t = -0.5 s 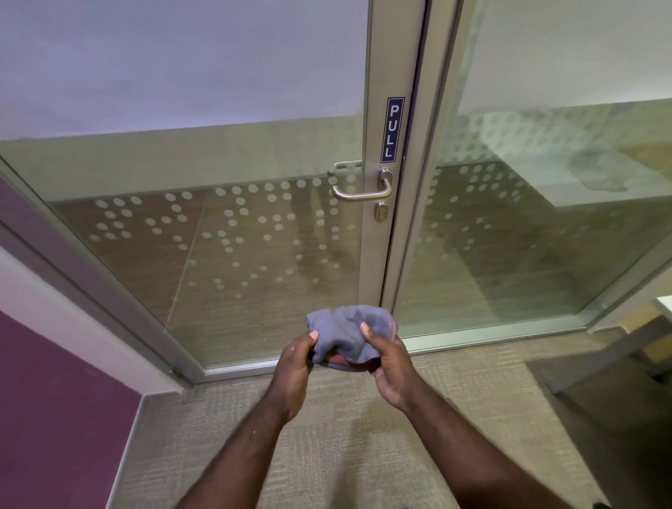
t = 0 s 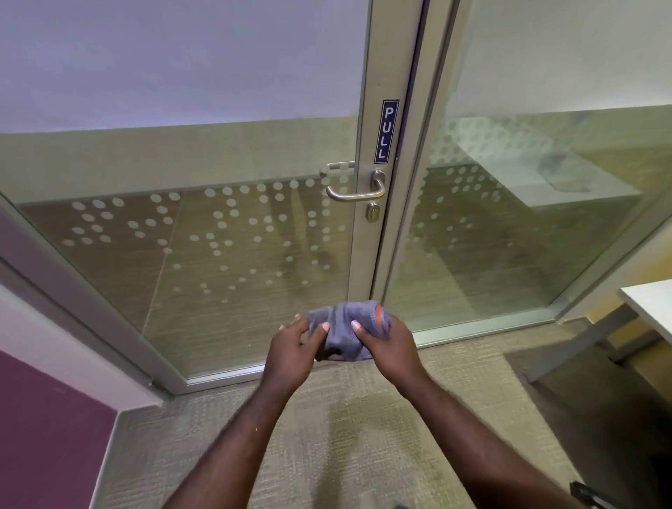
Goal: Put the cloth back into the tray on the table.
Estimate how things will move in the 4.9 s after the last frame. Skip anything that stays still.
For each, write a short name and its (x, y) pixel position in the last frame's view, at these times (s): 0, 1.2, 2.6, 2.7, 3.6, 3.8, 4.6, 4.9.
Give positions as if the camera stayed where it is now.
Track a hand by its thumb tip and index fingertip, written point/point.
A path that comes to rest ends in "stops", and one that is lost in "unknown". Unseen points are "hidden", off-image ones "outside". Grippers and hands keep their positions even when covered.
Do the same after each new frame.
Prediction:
gray cloth with orange patch: (346, 329) outside outside outside outside outside outside outside
left hand: (326, 323)/(328, 321) outside outside outside outside outside outside outside
right hand: (355, 324)/(359, 316) outside outside outside outside outside outside outside

